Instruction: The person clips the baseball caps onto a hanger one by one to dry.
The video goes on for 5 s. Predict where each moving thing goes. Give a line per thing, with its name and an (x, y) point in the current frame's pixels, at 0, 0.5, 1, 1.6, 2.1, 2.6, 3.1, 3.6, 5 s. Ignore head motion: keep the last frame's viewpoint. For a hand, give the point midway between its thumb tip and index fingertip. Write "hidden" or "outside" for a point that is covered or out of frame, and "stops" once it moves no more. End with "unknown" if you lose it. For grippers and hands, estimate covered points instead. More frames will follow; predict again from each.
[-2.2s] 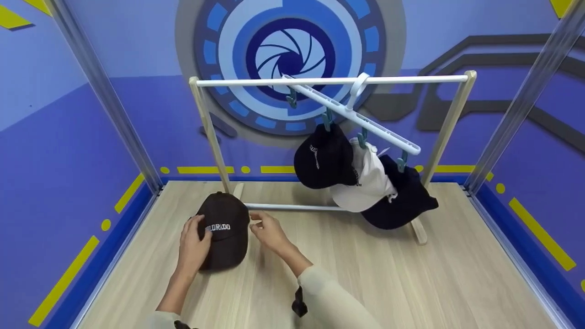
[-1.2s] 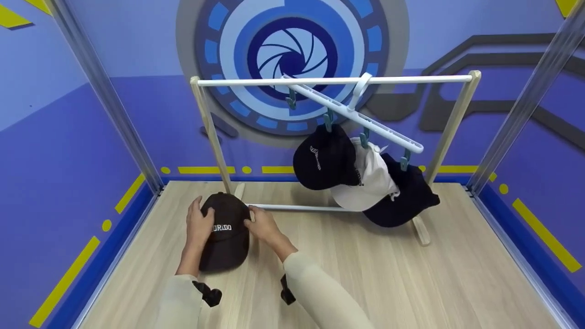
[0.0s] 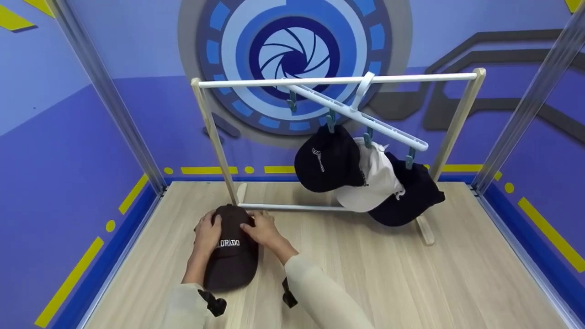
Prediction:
brown Colorado baseball cap: (231, 247) (234, 255) (235, 256) (247, 252) (255, 253) (260, 250) (270, 245) (286, 233) (302, 220)
left hand: (221, 215) (223, 221) (225, 219) (236, 216) (247, 216) (258, 213) (265, 210) (279, 210) (298, 198)
right hand: (249, 221) (249, 226) (250, 226) (262, 223) (272, 224) (280, 224) (289, 220) (306, 210) (310, 206)

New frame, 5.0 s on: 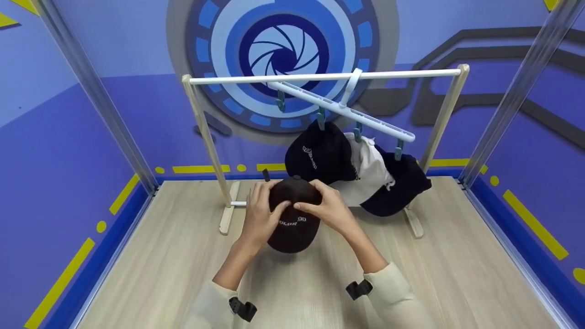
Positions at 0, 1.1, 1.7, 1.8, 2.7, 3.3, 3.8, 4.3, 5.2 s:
brown Colorado baseball cap: (293, 216) (298, 202) (303, 201) (304, 201) (298, 200) stops
left hand: (289, 194) (299, 179) (304, 181) (303, 179) (279, 111) (287, 109) (286, 109) (289, 121) (295, 139)
right hand: (302, 202) (306, 178) (303, 180) (305, 178) (310, 176) stops

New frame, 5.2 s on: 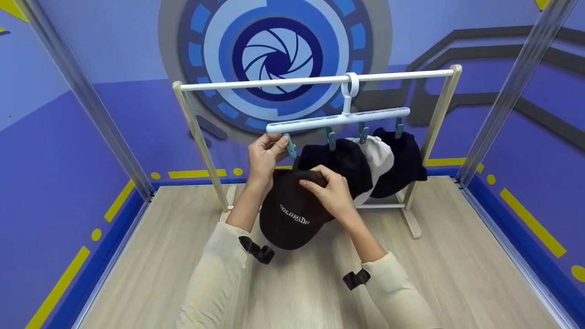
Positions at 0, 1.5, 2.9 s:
left hand: (291, 142) (296, 152) (297, 155)
right hand: (306, 182) (305, 165) (304, 167)

